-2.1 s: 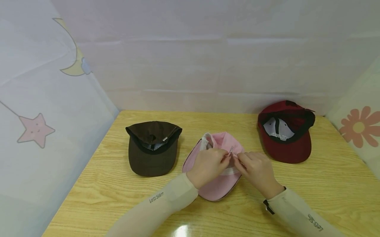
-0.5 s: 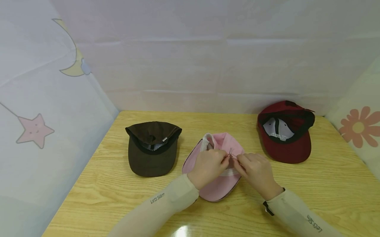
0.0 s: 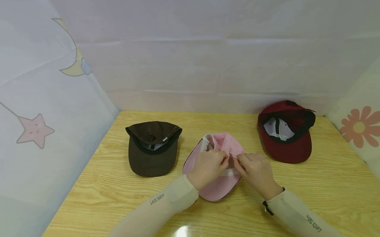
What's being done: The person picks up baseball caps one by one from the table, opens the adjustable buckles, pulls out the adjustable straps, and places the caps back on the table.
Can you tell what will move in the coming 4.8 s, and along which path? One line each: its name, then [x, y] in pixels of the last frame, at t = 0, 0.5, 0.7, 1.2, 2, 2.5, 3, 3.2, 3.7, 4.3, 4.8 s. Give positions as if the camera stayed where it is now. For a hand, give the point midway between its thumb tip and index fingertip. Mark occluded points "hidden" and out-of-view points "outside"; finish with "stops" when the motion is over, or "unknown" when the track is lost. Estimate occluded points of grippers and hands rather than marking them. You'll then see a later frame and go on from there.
left hand: [230, 162] [229, 163] [229, 163] [225, 165] [223, 168] [222, 172] [204, 149] [200, 148] [201, 157] stops
right hand: [242, 161] [243, 161] [242, 161] [248, 156] [247, 157] [248, 156] [249, 157] [249, 158] [247, 159] [246, 160] [243, 163]

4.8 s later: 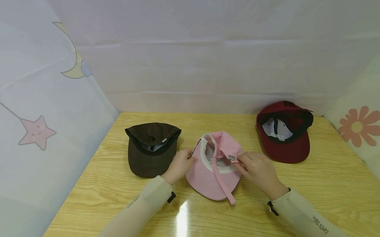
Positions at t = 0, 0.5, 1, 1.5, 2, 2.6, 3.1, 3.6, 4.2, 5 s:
pink baseball cap: [216, 164] [216, 164] [218, 161] [218, 161] [218, 161] [218, 157] [217, 154] [217, 152] [217, 150] [217, 148]
left hand: [200, 158] [201, 159] [201, 156] [203, 162] [200, 175] [200, 171] [200, 167] [200, 165] [201, 163] [203, 161]
right hand: [241, 163] [240, 166] [246, 163] [247, 163] [248, 163] [248, 163] [250, 164] stops

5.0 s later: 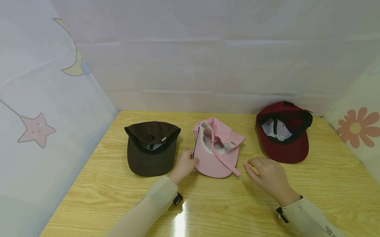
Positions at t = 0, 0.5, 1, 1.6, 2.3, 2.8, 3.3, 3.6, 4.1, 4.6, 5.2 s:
pink baseball cap: [217, 147] [215, 144] [215, 141] [215, 138] stops
left hand: [202, 160] [203, 157] [203, 154] [204, 151] [205, 148] [204, 150] [197, 152] [195, 155] [195, 157] stops
right hand: [251, 165] [251, 165] [253, 166] [255, 166] [258, 166] [262, 165] [270, 164] [275, 160] [284, 160] [292, 158] [296, 156]

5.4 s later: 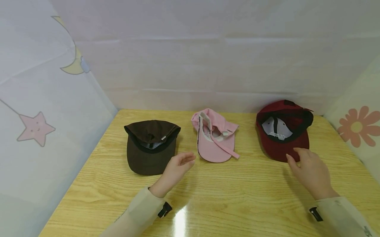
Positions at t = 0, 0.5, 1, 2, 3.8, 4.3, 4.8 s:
dark red baseball cap: [284, 131] [284, 131] [284, 131] [284, 131] [282, 136] [282, 140] [283, 141]
right hand: [297, 155] [302, 153] [306, 151] [315, 150] [310, 156] [311, 159] [311, 161]

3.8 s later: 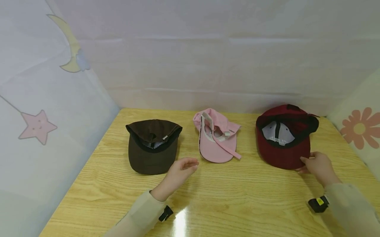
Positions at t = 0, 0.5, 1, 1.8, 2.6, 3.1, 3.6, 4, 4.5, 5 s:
dark red baseball cap: [285, 137] [285, 141] [285, 142] [284, 149] [282, 153] stops
left hand: [202, 164] [202, 165] [202, 165] [202, 165] [203, 166] [203, 166] [203, 166] [203, 166] [210, 163] [220, 162]
right hand: [313, 157] [314, 161] [314, 162] [310, 172] [304, 182] unknown

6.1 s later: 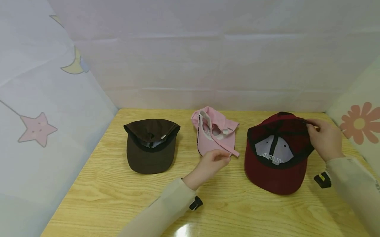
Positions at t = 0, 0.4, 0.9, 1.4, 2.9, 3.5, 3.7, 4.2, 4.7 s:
dark red baseball cap: [278, 152] [277, 151] [281, 146] [286, 139] [285, 134] [279, 136] [277, 138] [271, 139] [267, 141]
left hand: [235, 158] [235, 158] [236, 153] [239, 147] [262, 123] [274, 116] [279, 116] [287, 115] [284, 112]
right hand: [314, 122] [315, 117] [315, 105] [320, 97] [315, 92] [309, 93] [307, 96] [299, 100] [296, 101]

